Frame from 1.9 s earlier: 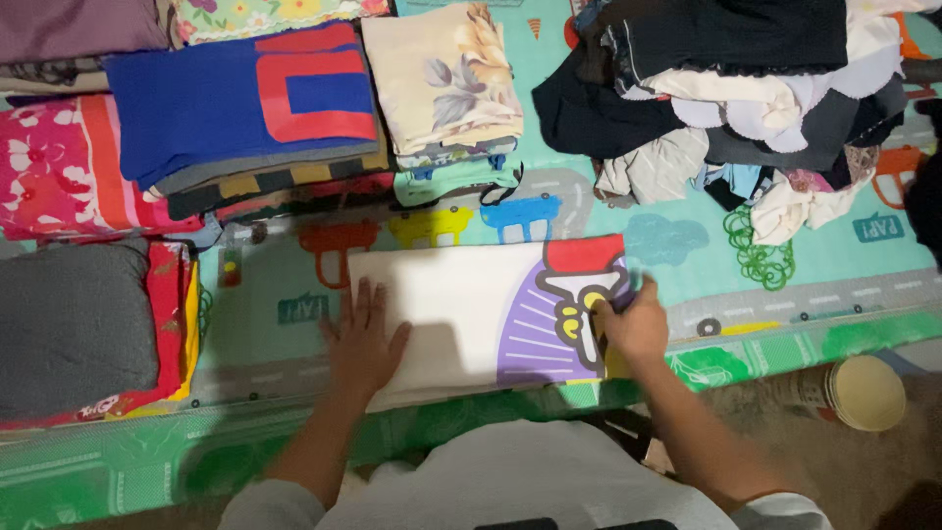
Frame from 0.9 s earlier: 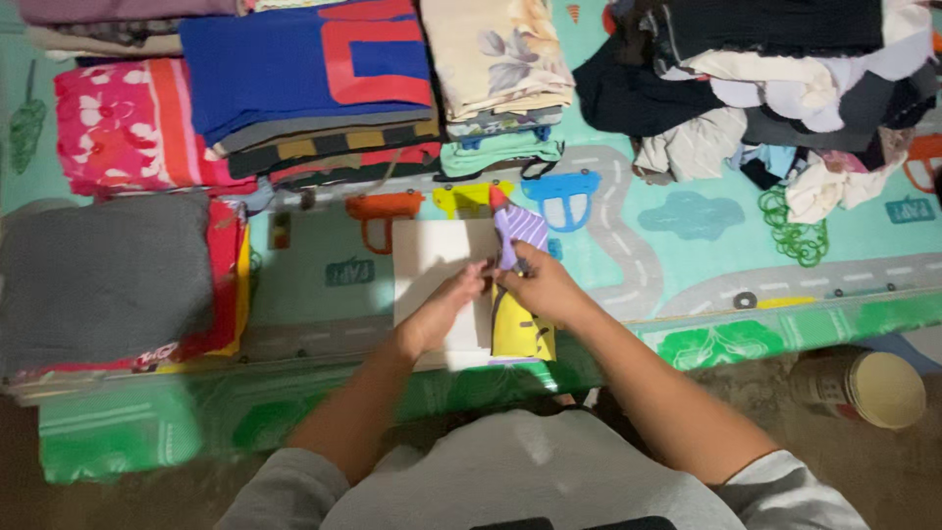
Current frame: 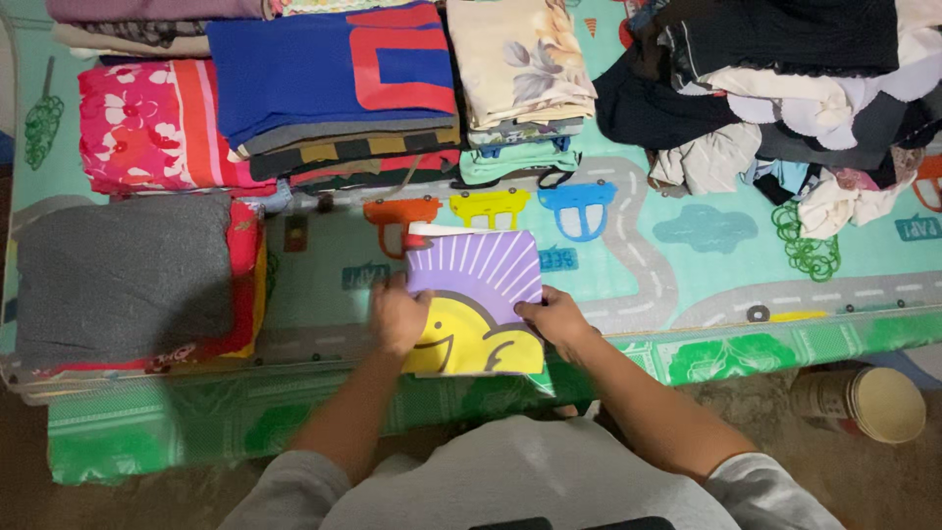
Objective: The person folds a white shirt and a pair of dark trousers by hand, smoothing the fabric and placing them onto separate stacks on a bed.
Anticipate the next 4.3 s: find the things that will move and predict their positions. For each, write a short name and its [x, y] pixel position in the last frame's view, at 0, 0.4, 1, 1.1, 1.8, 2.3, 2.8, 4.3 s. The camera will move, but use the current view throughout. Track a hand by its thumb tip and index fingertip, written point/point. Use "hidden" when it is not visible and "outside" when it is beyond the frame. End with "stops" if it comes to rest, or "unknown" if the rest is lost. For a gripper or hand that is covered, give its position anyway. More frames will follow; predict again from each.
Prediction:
white shirt with purple and yellow print: [475, 302] [474, 308] [482, 290] [486, 285] [429, 262] [318, 239] [187, 167] [457, 95]
left hand: [432, 290]/[405, 276] [443, 310]/[419, 302] [431, 287]/[391, 253] [428, 294]/[414, 255] [371, 294]/[372, 253] [257, 286]/[246, 239] [123, 220]/[113, 161] [390, 126]/[390, 67]
right hand: [515, 307]/[520, 297] [517, 318]/[524, 273] [529, 297]/[521, 266] [530, 293]/[525, 261] [485, 275]/[475, 235] [389, 253]/[364, 206] [267, 188]/[238, 140] [516, 118]/[517, 73]

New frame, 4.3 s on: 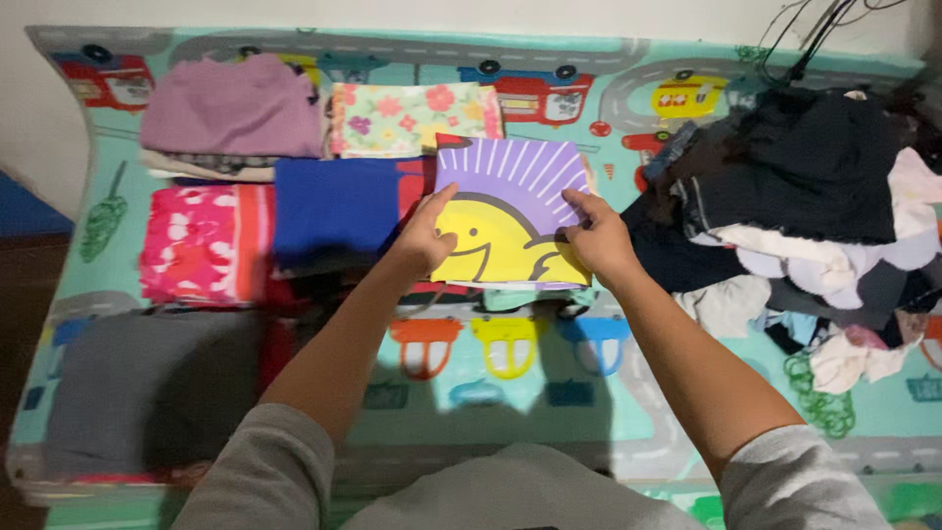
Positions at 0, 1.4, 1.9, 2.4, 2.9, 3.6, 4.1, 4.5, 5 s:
white shirt with purple and yellow print: [511, 211] [555, 189] [571, 191] stops
dark trousers: [795, 169] [795, 169] [795, 169] [808, 151] [827, 153] [809, 182] [736, 243] [701, 313] [686, 351]
left hand: [451, 236]/[455, 187] [533, 231]/[530, 191] [637, 247]/[654, 220] [663, 263]/[671, 242] [716, 255]/[728, 212] [738, 256]/[734, 224] [699, 294]/[706, 276] [598, 305]/[605, 295] [580, 332]/[580, 330]
right hand: [565, 232]/[566, 195] [632, 256]/[636, 236] [730, 255]/[732, 227] [778, 221]/[781, 205] [761, 225]/[764, 222] [786, 260]/[803, 229] [721, 300]/[731, 267] [682, 341]/[673, 312] [627, 404]/[627, 383]

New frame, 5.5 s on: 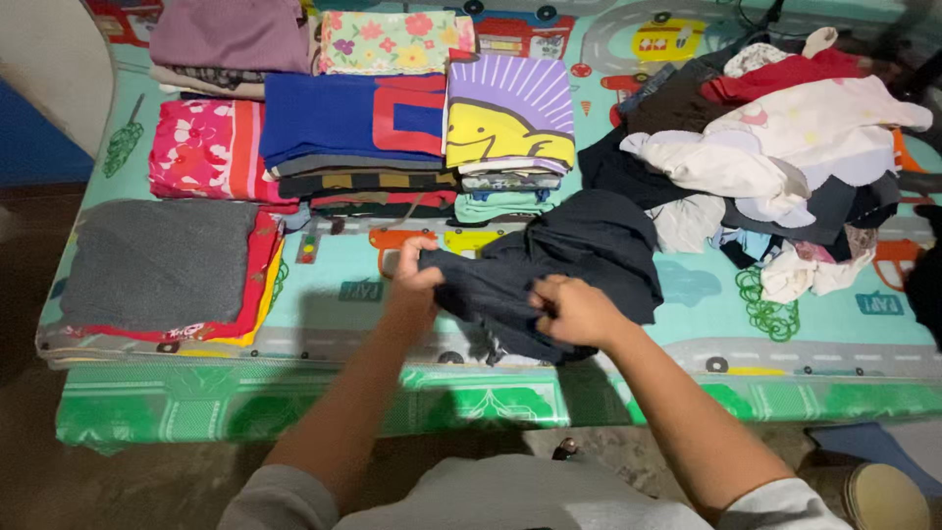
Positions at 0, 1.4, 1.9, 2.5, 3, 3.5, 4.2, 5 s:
dark trousers: [552, 272] [488, 282] [470, 275] [457, 279] [462, 318] [467, 320] [499, 271] [531, 270]
left hand: [441, 277]/[434, 250] [377, 255]/[359, 241] [323, 230]/[325, 210] [329, 282]/[337, 263] [340, 360]/[314, 342] [398, 319]/[356, 304] [439, 310]/[430, 287] [497, 304]/[476, 297]
right hand: [537, 326]/[536, 305] [568, 239]/[579, 238] [592, 248]/[597, 230] [585, 318]/[552, 283] [510, 353]/[532, 346] [535, 318]/[530, 303] [716, 316]/[755, 313] [703, 290]/[707, 291]

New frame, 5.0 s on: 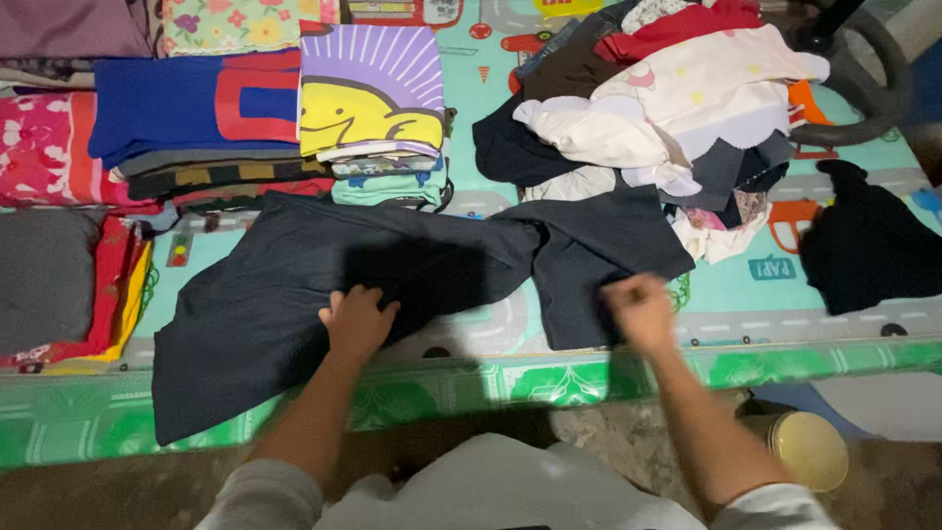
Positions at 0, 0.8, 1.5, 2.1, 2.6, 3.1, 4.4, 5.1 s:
dark trousers: [427, 272] [437, 286] [445, 285] [455, 276] [436, 281] [456, 300] [460, 321] [456, 316]
left hand: [396, 308]/[376, 301] [345, 305]/[337, 308] [442, 320]/[412, 294] [453, 343]/[459, 311] [465, 342]/[450, 334] [487, 370]/[481, 336] [304, 340]/[284, 319] [236, 295]/[239, 296]
right hand: [607, 287]/[612, 288] [766, 262]/[768, 254] [663, 341]/[712, 278] [696, 208]/[699, 184] [676, 273]/[683, 263] [719, 325]/[712, 308] [600, 304]/[600, 293] [420, 282]/[413, 261]

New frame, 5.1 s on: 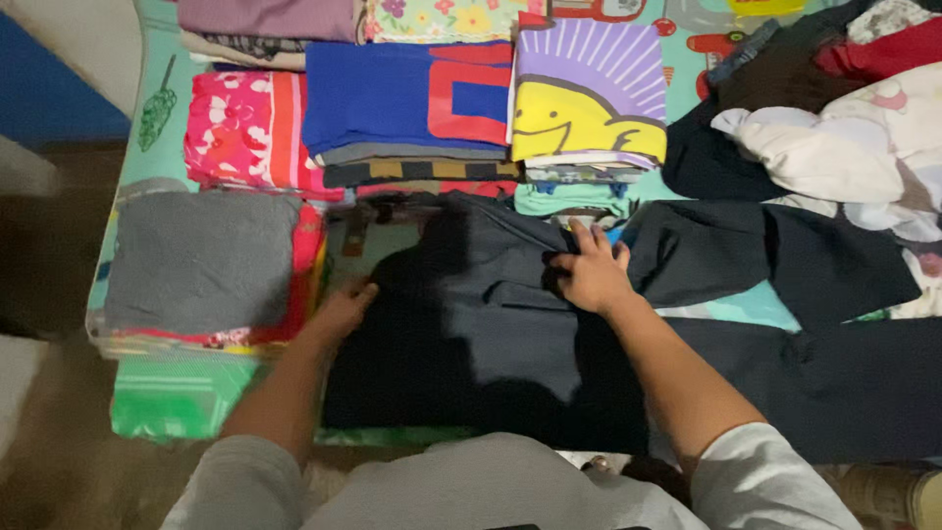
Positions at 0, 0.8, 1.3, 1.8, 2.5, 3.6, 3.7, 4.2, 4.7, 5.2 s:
dark trousers: [596, 324] [606, 343] [608, 341] [609, 319] [593, 316] [621, 326] [619, 329] [624, 326] stops
left hand: [374, 285]/[371, 284] [476, 277]/[498, 255] [393, 252]/[407, 221] [361, 210]/[377, 200] [347, 174]/[355, 178] [338, 344]/[336, 333] [343, 335]/[338, 323] [380, 264]/[368, 235] [372, 248]/[353, 250] [345, 234]/[331, 230]
right hand: [562, 286]/[554, 264] [566, 282]/[563, 280] [587, 277]/[578, 278] [622, 247]/[625, 234] [594, 223]/[606, 200] [603, 365]/[599, 343] [597, 372]/[600, 344] [596, 381]/[595, 333] [588, 363]/[603, 327] [588, 365]/[611, 330]

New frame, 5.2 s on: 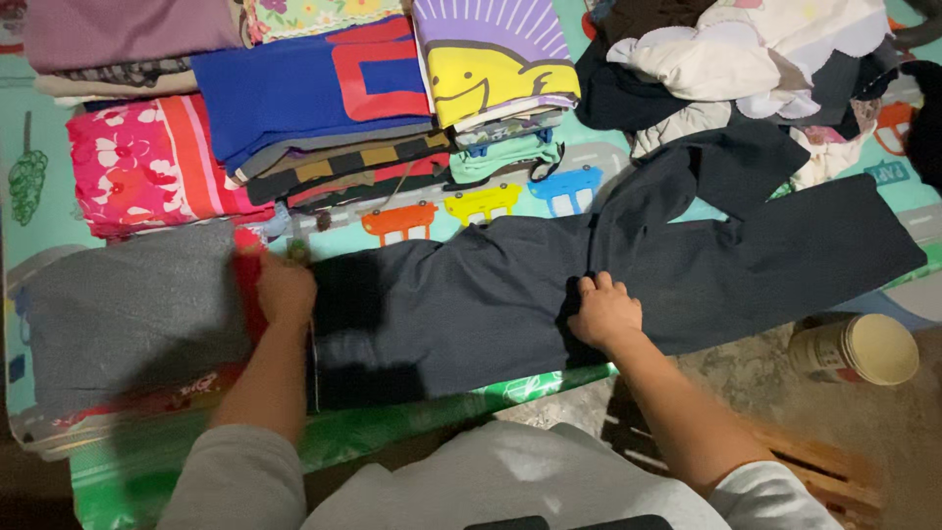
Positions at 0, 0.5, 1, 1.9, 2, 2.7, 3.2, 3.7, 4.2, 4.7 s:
dark trousers: [596, 272] [595, 272] [576, 284] [563, 278] [570, 279] [561, 290] [581, 286] [571, 285] [576, 288] [582, 283]
left hand: [293, 258]/[276, 259] [330, 255]/[288, 244] [413, 285]/[385, 260] [564, 284]/[537, 268] [569, 288]/[539, 271] [552, 285]/[531, 273] [573, 313]/[568, 284] [582, 324]/[579, 314] [600, 341]/[589, 335] [584, 336]/[574, 315]
right hand: [574, 321]/[585, 283] [574, 322]/[584, 282] [592, 320]/[590, 294] [692, 248]/[691, 223] [707, 229]/[709, 214] [723, 211]/[719, 207] [804, 227]/[819, 197] [830, 257]/[839, 238] [840, 268]/[909, 264] [866, 217]/[887, 199]

